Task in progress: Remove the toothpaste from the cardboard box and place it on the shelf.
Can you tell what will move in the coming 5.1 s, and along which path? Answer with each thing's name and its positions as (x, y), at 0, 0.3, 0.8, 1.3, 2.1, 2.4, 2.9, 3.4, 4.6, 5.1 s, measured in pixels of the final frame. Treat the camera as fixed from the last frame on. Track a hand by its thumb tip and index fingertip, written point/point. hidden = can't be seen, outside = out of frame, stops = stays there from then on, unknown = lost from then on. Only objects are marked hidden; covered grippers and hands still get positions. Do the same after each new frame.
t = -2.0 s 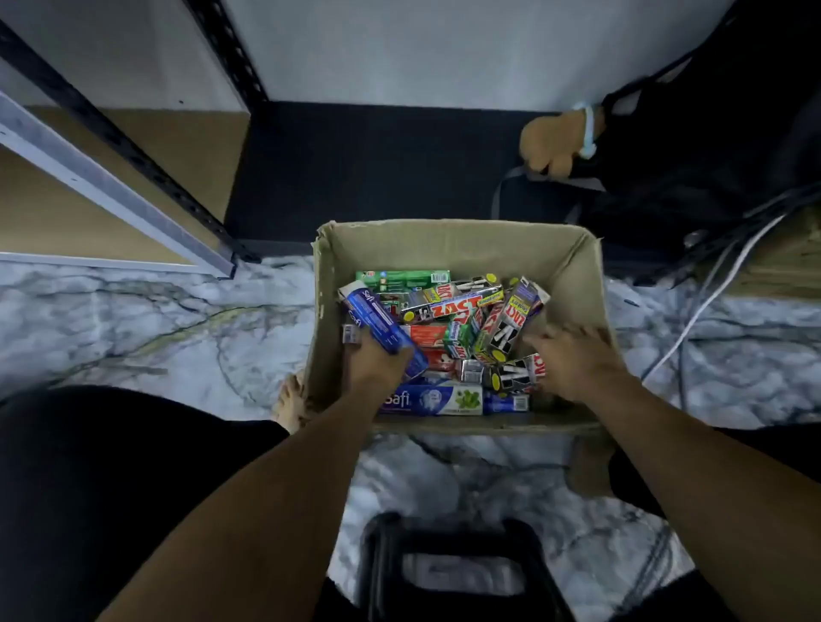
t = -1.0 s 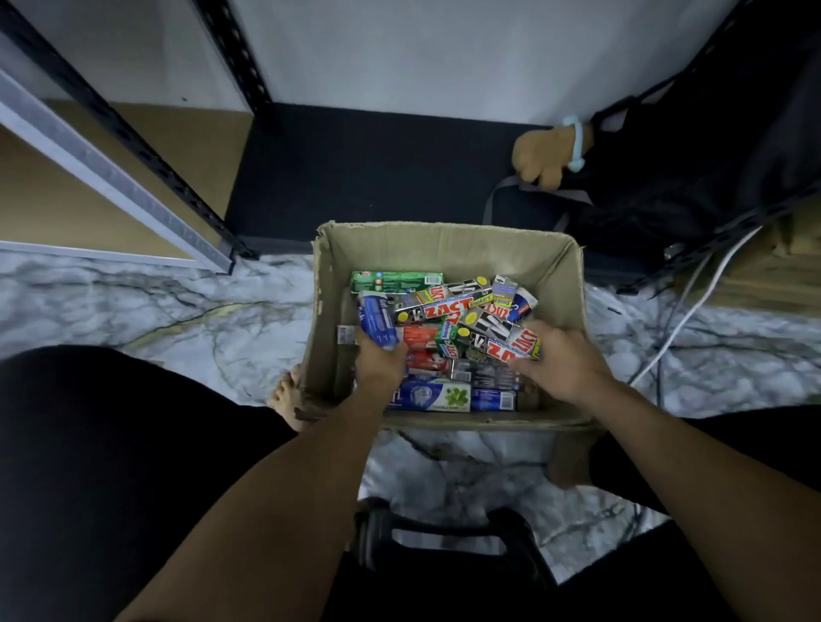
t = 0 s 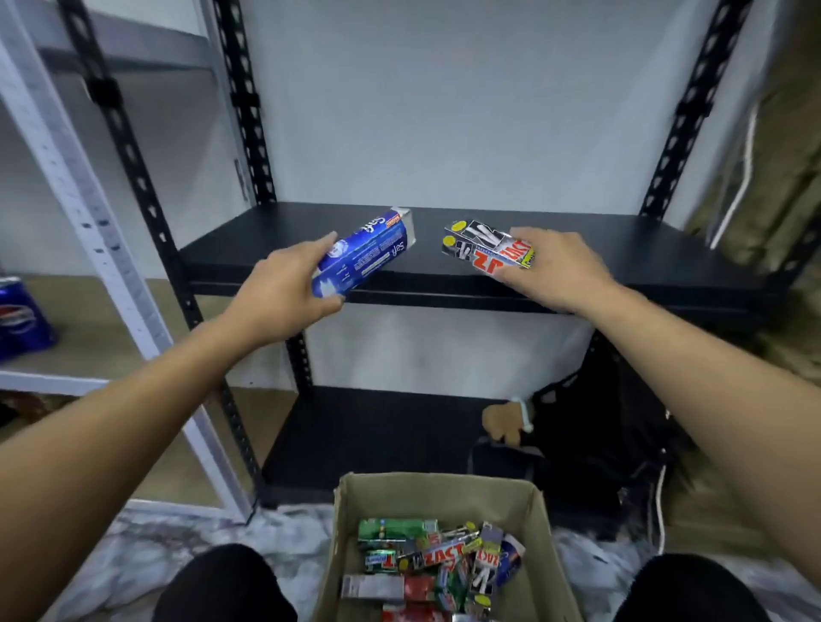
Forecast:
blue Safi toothpaste box: (364, 253) (372, 235) (374, 241) (346, 229) (375, 214) (380, 207) (383, 203) (383, 203) (375, 206) (375, 206)
black and yellow Zact toothpaste box: (489, 247) (470, 245) (480, 243) (484, 231) (486, 218) (501, 210) (502, 209) stops
left hand: (342, 297)/(333, 229) (340, 252)/(360, 207) (349, 246)/(341, 227) (339, 242)/(315, 233) (359, 226)/(343, 209) (360, 218)/(349, 199) (363, 211)/(354, 192) (370, 217)/(343, 186) (431, 476)/(421, 441) outside/(390, 601)
right hand: (493, 266)/(508, 251) (486, 251)/(488, 225) (508, 252)/(519, 227) (487, 250)/(508, 235) (509, 227)/(515, 208) (533, 218)/(534, 201) (520, 209)/(536, 204) (528, 216)/(548, 203) (469, 512)/(471, 473) (485, 612)/(484, 575)

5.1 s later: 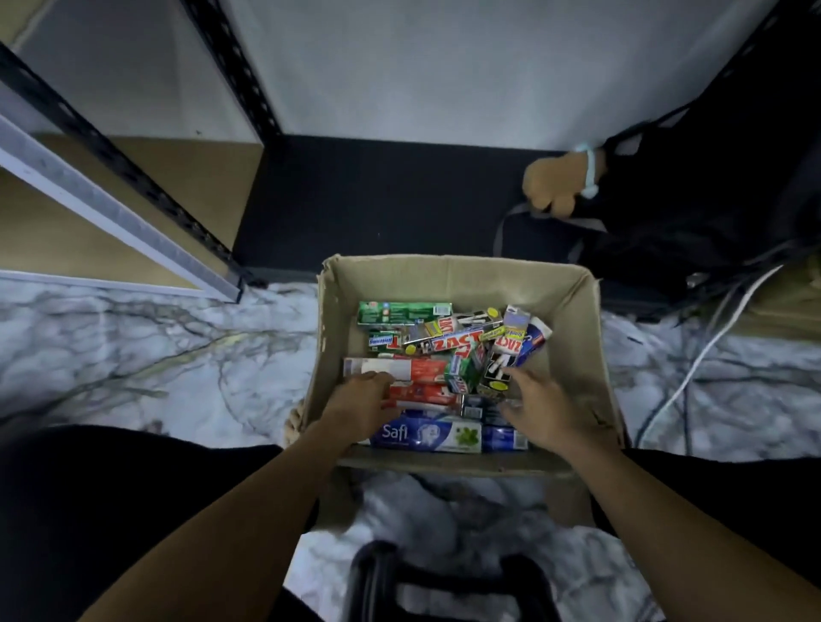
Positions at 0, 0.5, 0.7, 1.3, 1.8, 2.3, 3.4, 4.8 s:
blue Safi toothpaste box: (426, 435) (429, 433) (431, 432) (449, 433) (415, 405) (402, 152) outside outside
black and yellow Zact toothpaste box: (505, 346) (505, 346) (508, 347) (513, 359) (525, 362) (655, 105) outside outside
left hand: (402, 412)/(393, 388) (392, 440)/(392, 412) (398, 439)/(392, 417) (422, 440)/(428, 411) (390, 409)/(390, 378) (284, 142)/(307, 13) unknown
right hand: (502, 404)/(504, 367) (487, 390)/(487, 358) (478, 381)/(493, 362) (506, 380)/(511, 356) (548, 388)/(537, 359) outside outside unknown

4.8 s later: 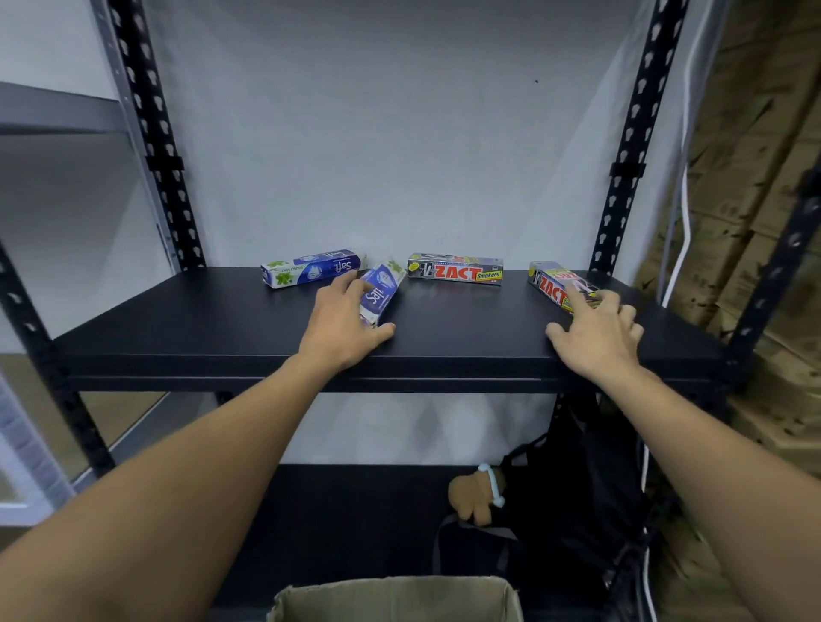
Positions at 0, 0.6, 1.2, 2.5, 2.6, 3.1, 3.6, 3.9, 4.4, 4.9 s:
red and white Pepsodent toothpaste box: outside outside outside outside outside outside (350, 609) (340, 499) (283, 353) (271, 309)
dark grey Zact toothpaste box: outside outside outside outside outside outside (461, 591) (460, 469) (464, 329) (444, 301)
left hand: (393, 325)/(368, 287) (402, 444)/(387, 396) outside outside outside outside outside/(334, 582) (310, 541)/(315, 468) (254, 374)/(252, 317) (256, 311)/(242, 295)
right hand: (554, 322)/(571, 285) (459, 444)/(457, 410) outside outside outside outside (492, 609)/(471, 556) (489, 474)/(470, 425) (487, 333)/(495, 305) (453, 322)/(462, 287)

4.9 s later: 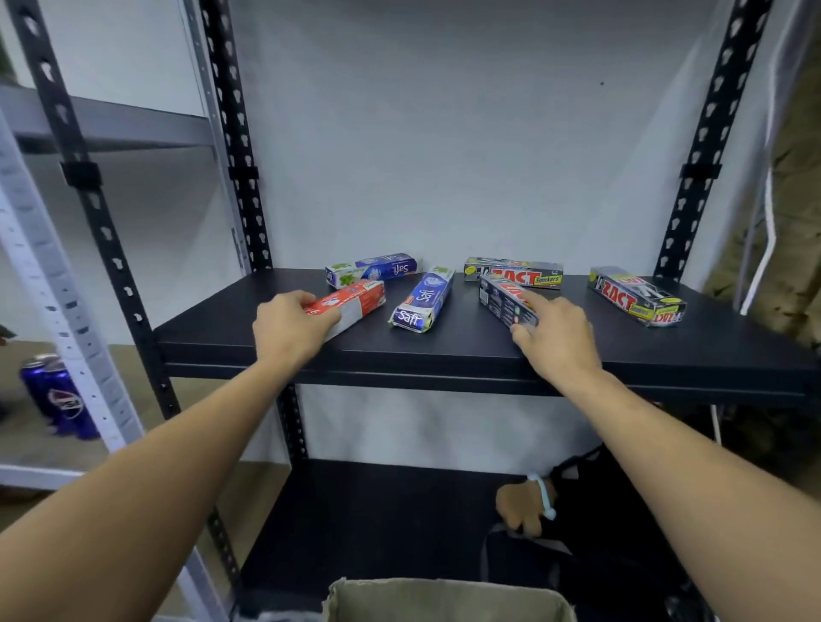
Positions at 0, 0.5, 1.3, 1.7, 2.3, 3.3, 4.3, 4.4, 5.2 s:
left hand: (332, 308)/(317, 293) (345, 302)/(335, 285) (368, 406)/(346, 360) (411, 620)/(411, 577) outside outside outside outside outside
right hand: (520, 324)/(527, 290) (523, 315)/(528, 281) (525, 412)/(533, 376) outside/(488, 581) outside outside outside outside outside

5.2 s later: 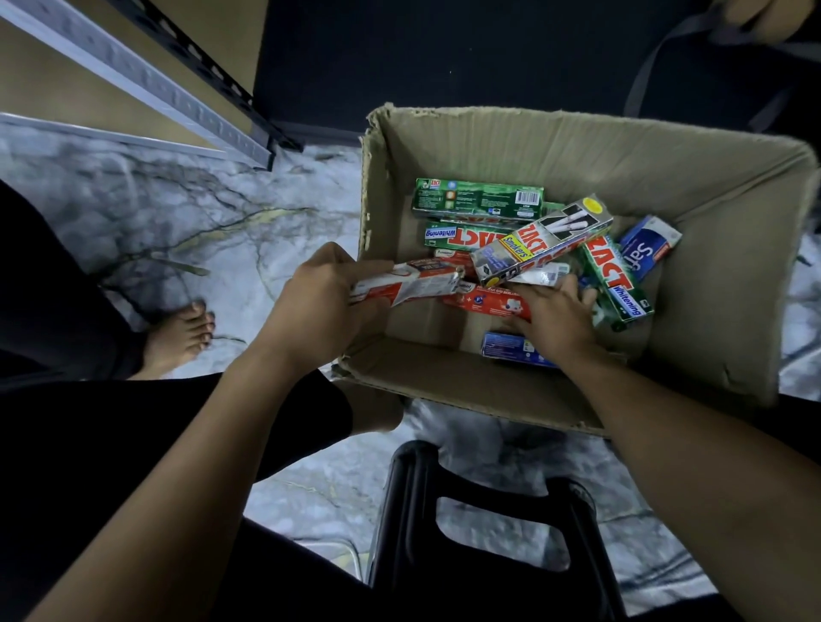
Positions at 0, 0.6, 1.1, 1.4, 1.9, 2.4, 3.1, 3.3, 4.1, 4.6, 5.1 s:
crumpled red and white Pepsodent toothpaste box: (405, 282) (400, 240) (379, 24) hidden hidden hidden hidden hidden hidden hidden hidden
red and white Pepsodent toothpaste box: (490, 300) (485, 296) (634, 198) hidden hidden hidden hidden hidden hidden hidden hidden
left hand: (387, 299)/(398, 256) (373, 273)/(385, 222) unknown
right hand: (507, 318)/(513, 281) (511, 328)/(510, 292) (695, 281)/(726, 162) unknown

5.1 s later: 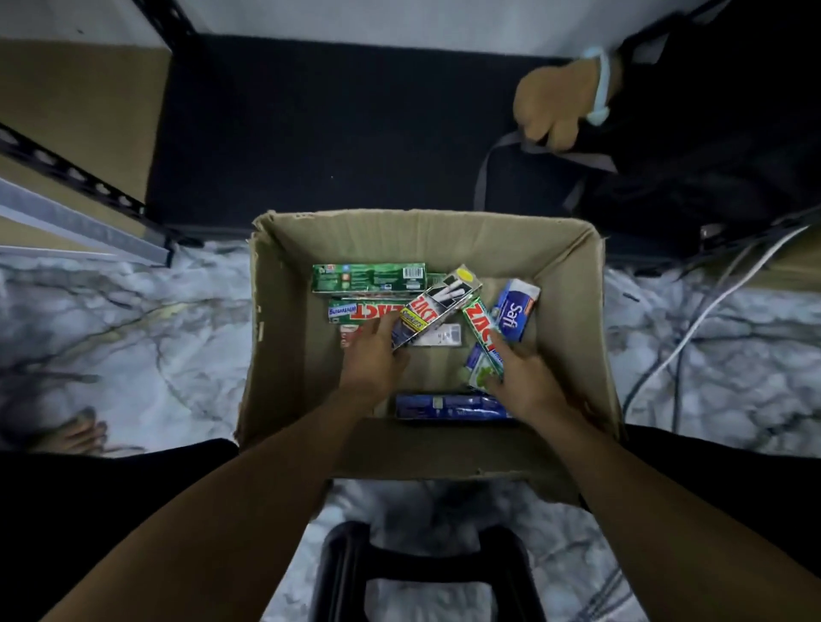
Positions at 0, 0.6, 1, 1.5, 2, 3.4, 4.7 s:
black and yellow Zact toothpaste box: (434, 307) (438, 324) (465, 306) hidden hidden hidden hidden
green Zact toothpaste box: (485, 332) (493, 340) (546, 337) outside hidden hidden hidden
left hand: (407, 354)/(396, 315) (424, 368)/(409, 358) (440, 348)/(425, 325) unknown
right hand: (484, 375)/(494, 326) (497, 366)/(501, 329) (559, 370)/(554, 320) outside unknown

